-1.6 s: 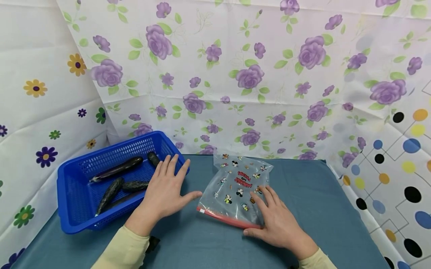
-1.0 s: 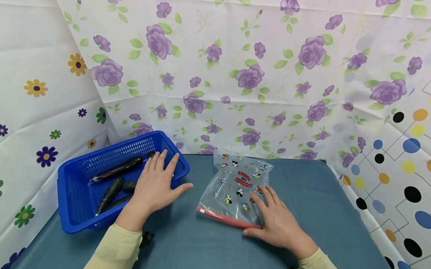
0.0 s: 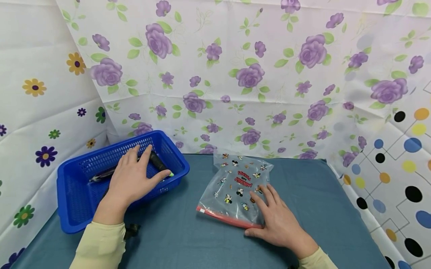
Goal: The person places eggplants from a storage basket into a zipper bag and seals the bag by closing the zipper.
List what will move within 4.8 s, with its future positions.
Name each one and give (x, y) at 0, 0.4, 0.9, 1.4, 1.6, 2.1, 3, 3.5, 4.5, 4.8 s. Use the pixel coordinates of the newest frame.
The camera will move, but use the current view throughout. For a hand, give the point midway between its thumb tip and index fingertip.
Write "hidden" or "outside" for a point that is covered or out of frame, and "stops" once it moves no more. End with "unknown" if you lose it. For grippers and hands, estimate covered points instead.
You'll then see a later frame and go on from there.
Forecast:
left hand: (159, 157) (148, 155) (139, 157) (136, 165) (134, 169) (130, 175) (135, 175) (137, 169) (133, 160) (133, 160)

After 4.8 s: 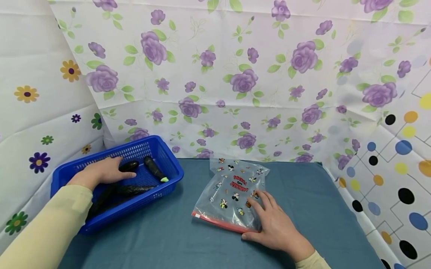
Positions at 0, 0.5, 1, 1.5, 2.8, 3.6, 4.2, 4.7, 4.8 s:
dark purple eggplant: (116, 173) (116, 173) (115, 172) (117, 174) (117, 175) (118, 172) (121, 168) (122, 164) (123, 162)
left hand: (128, 165) (130, 167) (126, 170) (122, 173) (122, 172) (123, 169) (127, 164) (131, 162) (132, 162)

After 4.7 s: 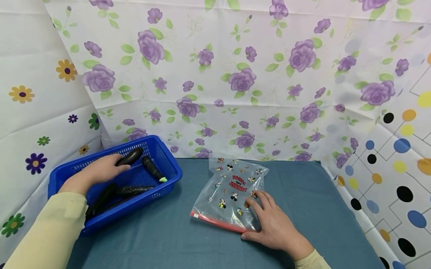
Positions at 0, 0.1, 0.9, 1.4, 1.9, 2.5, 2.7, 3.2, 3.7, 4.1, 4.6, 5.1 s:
dark purple eggplant: (120, 164) (121, 163) (132, 156) (142, 158) (148, 161) (155, 167) (157, 169) (164, 176) (168, 179) (172, 180) (176, 183) (179, 186)
left hand: (129, 163) (130, 163) (143, 154) (152, 156) (158, 160) (165, 166) (166, 168) (172, 173) (176, 175) (180, 177) (185, 180) (188, 182)
right hand: (240, 213) (240, 213) (240, 213) (239, 213) (240, 213) (240, 214) (240, 214) (240, 215) (240, 216) (240, 217) (240, 219) (241, 222)

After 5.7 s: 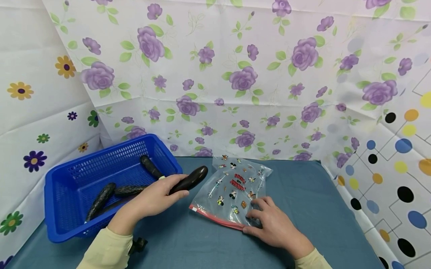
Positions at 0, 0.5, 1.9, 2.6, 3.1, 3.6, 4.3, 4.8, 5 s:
dark purple eggplant: (181, 187) (184, 190) (200, 207) (206, 217) (208, 223) (208, 225) (206, 223) (206, 221) (205, 220)
left hand: (189, 183) (192, 187) (208, 203) (214, 215) (215, 222) (214, 224) (212, 224) (209, 224) (209, 222)

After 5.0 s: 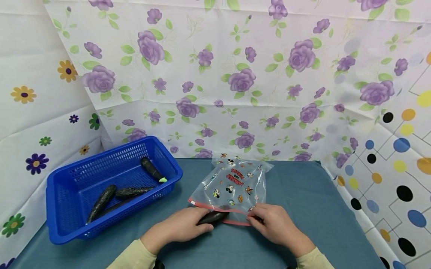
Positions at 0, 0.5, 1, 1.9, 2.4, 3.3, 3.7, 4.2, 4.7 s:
dark purple eggplant: (205, 220) (205, 219) (205, 218) (206, 217) (206, 216) (209, 215) (211, 214) (214, 211) (218, 207)

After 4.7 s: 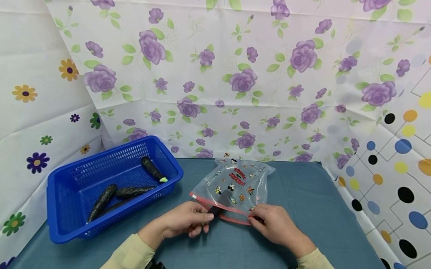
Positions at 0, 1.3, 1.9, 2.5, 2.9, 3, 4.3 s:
dark purple eggplant: (218, 207) (223, 196) (225, 195) (228, 190) (230, 187) stops
left hand: (209, 218) (211, 212) (213, 213) (215, 209) stops

